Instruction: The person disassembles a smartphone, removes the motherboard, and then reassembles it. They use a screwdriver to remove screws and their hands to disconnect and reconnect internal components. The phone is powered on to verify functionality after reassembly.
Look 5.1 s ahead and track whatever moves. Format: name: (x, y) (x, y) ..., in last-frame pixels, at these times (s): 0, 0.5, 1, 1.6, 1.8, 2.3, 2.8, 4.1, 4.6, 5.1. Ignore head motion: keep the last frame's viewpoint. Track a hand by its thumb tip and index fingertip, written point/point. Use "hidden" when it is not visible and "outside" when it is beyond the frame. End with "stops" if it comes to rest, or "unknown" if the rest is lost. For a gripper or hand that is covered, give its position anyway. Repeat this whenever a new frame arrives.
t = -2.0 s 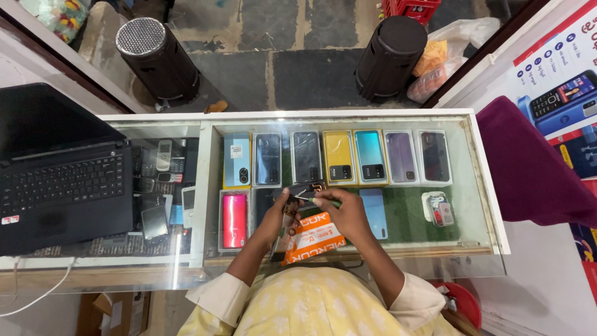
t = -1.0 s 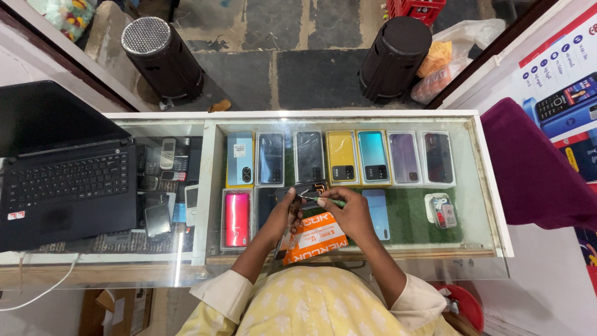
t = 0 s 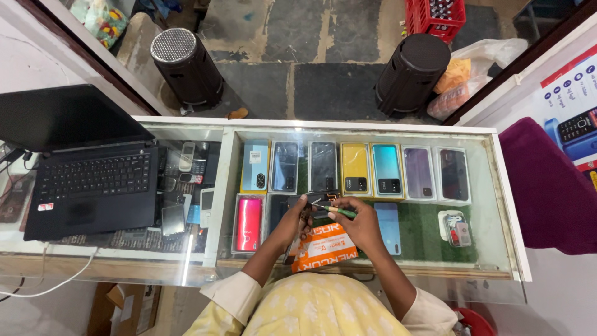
opened smartphone with exposed battery: (298, 233) (297, 234) (293, 230) (298, 224) (299, 224) (300, 229) (305, 233) (308, 241) (308, 245) (306, 247)
green-handled screwdriver: (339, 210) (338, 211) (339, 215) (350, 217) (353, 213) (351, 207) (340, 212) (339, 212) (343, 217) (343, 216)
left hand: (303, 196)/(316, 213) (303, 196)/(317, 213) (289, 189)/(312, 203) (289, 182)/(316, 196) (287, 183)/(314, 196) (289, 187)/(318, 200) (295, 191)/(322, 205) (298, 193)/(329, 213) (302, 198)/(328, 218) (306, 204)/(322, 220)
right hand: (330, 210)/(333, 203) (332, 213)/(334, 204) (332, 219)/(335, 212) (345, 218)/(347, 216) (350, 214)/(352, 211) (346, 208)/(349, 203) (334, 214)/(336, 210) (334, 212)/(336, 204) (337, 215)/(339, 208) (336, 215)/(344, 217)

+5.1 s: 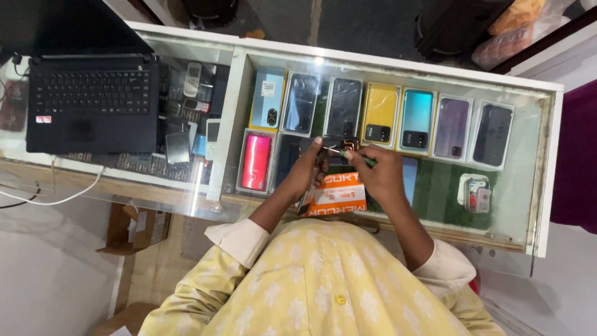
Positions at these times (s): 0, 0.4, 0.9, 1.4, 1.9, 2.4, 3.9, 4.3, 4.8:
right hand: (348, 154)/(355, 158) (348, 156)/(357, 150) (347, 155)/(356, 156) (352, 157)/(363, 153) (354, 152)/(362, 151) (356, 150)/(359, 137) (353, 153)/(358, 140) (352, 154)/(356, 144) (351, 154)/(352, 150)

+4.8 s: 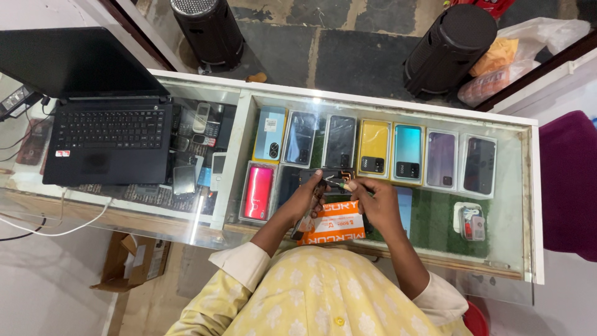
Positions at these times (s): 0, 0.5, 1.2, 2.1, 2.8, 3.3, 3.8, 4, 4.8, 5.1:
green-handled screwdriver: (354, 188) (354, 188) (354, 189) (357, 201) (363, 196) (348, 193) stops
left hand: (318, 170)/(329, 193) (319, 170)/(329, 193) (319, 172)/(329, 194) (297, 158)/(325, 176) (298, 160)/(331, 173) (311, 166)/(341, 185) (317, 171)/(333, 187) (318, 174)/(332, 191) (317, 175)/(331, 194) (318, 175)/(328, 197)
right hand: (348, 187)/(349, 183) (348, 188)/(349, 182) (350, 188)/(351, 185) (351, 201)/(356, 197) (360, 195)/(363, 189) (341, 192)/(345, 183) (344, 191)/(352, 190) (343, 192)/(352, 192) (340, 194)/(348, 193) (346, 188)/(351, 181)

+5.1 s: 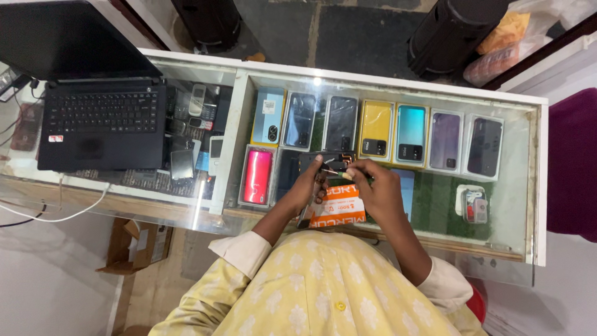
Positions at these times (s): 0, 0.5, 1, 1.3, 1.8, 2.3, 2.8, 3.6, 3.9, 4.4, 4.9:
opened smartphone with exposed battery: (311, 197) (310, 195) (310, 195) (310, 195) (310, 197) (312, 198) (312, 191) (311, 184) (315, 193) (321, 197) (322, 202)
green-handled screwdriver: (350, 175) (350, 177) (349, 175) (352, 176) (352, 177) (356, 180) (360, 189) (405, 190) (398, 185) stops
left hand: (318, 157)/(329, 180) (319, 155)/(328, 179) (317, 155)/(330, 177) (318, 155)/(328, 179) (318, 156)/(333, 178) (320, 158)/(334, 181) (300, 147)/(333, 164) (292, 145)/(326, 155) (295, 148)/(337, 162) (308, 151)/(341, 165) (314, 153)/(343, 170)
right hand: (347, 171)/(352, 163) (348, 175)/(350, 163) (347, 174)/(348, 168) (345, 178)/(349, 169) (346, 180)/(349, 171) (350, 183)/(355, 174) (354, 192)/(358, 185) (400, 188)/(406, 184) (395, 188)/(402, 179) (335, 171)/(337, 166) (327, 176)/(329, 170)

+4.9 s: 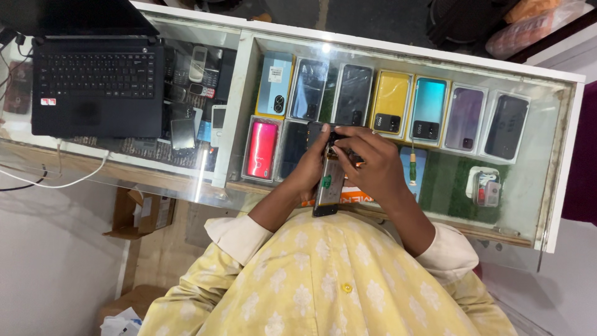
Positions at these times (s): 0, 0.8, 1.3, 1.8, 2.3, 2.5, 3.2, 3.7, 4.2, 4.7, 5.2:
left hand: (325, 125)/(354, 143) (329, 129)/(351, 154) (328, 128)/(351, 148) (330, 129)/(353, 150) (323, 127)/(351, 145) (321, 124)/(354, 145) (317, 123)/(371, 139) (326, 137)/(374, 145) (308, 129)/(371, 138) (306, 130)/(375, 147) (319, 133)/(372, 142)
right hand: (338, 150)/(340, 143) (335, 150)/(342, 144) (337, 150)/(342, 144) (337, 148)/(344, 147) (334, 148)/(343, 136) (341, 145)/(343, 135) (391, 157)/(394, 147) (405, 150)/(409, 141) outside (401, 173)/(415, 128) (392, 155)/(386, 138)

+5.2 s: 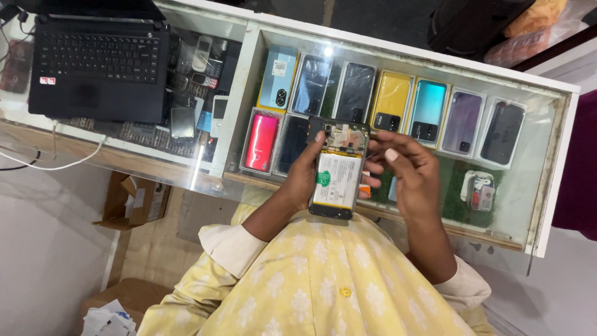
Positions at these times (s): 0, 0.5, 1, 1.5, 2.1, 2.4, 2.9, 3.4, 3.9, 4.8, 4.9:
opened smartphone with exposed battery: (339, 171) (342, 175) (353, 178) (365, 169) (364, 169) (354, 169) (352, 171) (343, 171) (346, 169) (358, 155) (358, 155)
left hand: (319, 129)/(372, 142) (324, 140)/(371, 150) (341, 156)/(373, 157) (364, 171)/(378, 149) (365, 167)/(377, 147) (351, 153)/(371, 143) (346, 147)/(372, 147) (326, 128)/(375, 140) (328, 136)/(370, 150) (352, 156)/(370, 132) (349, 153)/(368, 132)
right hand: (390, 155)/(385, 138) (394, 168)/(394, 160) (380, 162)/(381, 155) (379, 163)/(381, 160) (377, 163)/(383, 161) (374, 156)/(375, 149) (376, 153)/(378, 150) (381, 154)/(378, 147) (381, 140)/(382, 135) (377, 137)/(380, 138) (377, 137)/(381, 138)

